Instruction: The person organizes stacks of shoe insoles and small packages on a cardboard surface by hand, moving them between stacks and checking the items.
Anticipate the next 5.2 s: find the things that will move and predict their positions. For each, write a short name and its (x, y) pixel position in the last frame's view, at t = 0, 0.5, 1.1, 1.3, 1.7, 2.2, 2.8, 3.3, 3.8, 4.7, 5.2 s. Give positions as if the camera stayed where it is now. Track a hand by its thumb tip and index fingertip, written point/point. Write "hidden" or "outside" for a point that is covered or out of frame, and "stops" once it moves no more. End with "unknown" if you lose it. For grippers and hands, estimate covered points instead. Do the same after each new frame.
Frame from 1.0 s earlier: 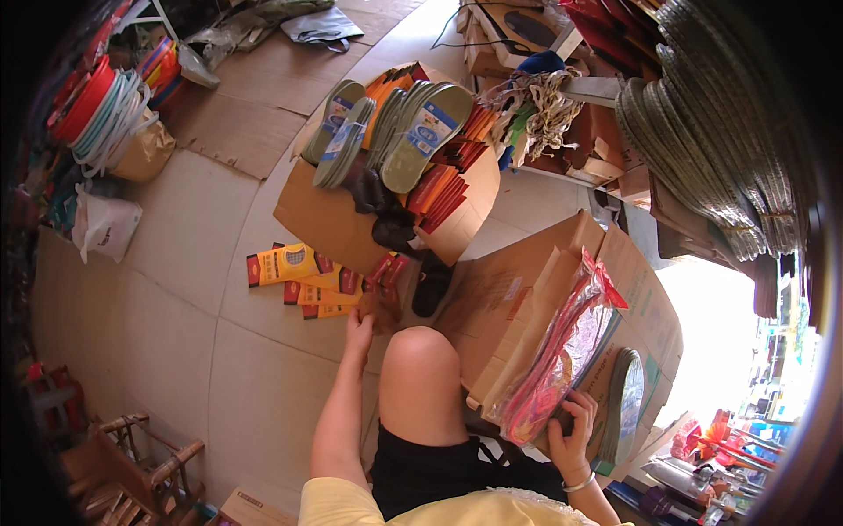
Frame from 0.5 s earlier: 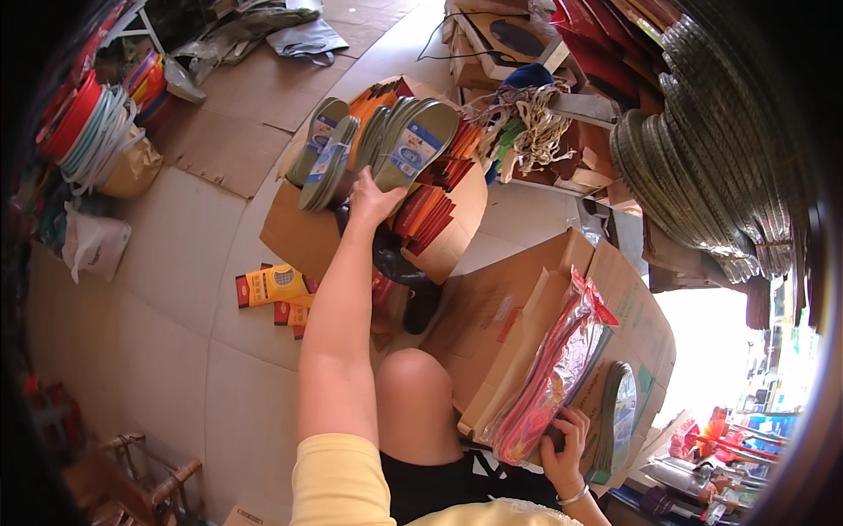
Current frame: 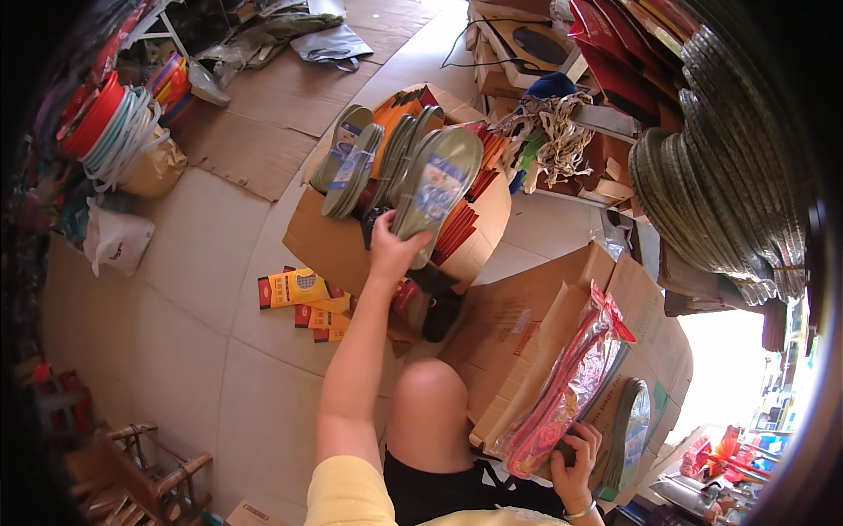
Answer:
bundle of green insoles with blue label: (436, 192) (292, 168) (404, 150) (394, 161) stops
stack of yellow and red packets: (454, 233) (454, 233) (454, 233) (454, 233) (454, 225) (447, 220) (441, 212) (442, 222) stops
left hand: (424, 235)/(393, 211) (306, 218)/(296, 204) (427, 188)/(423, 172) (447, 193)/(441, 188) (444, 195)/(426, 181) (416, 197)/(421, 186) (454, 250)/(462, 207) (431, 261)/(445, 233) (446, 286)/(444, 249) (485, 394)/(480, 382) (496, 333)/(492, 324)
right hand: (554, 453)/(566, 440) (554, 453)/(566, 440) (554, 457)/(565, 445) (557, 454)/(565, 442) (557, 456)/(566, 442) (557, 455)/(565, 442) (555, 458)/(565, 446) (555, 456)/(565, 445) (559, 449)/(566, 440) (636, 328)/(630, 316) (576, 158)/(578, 162)

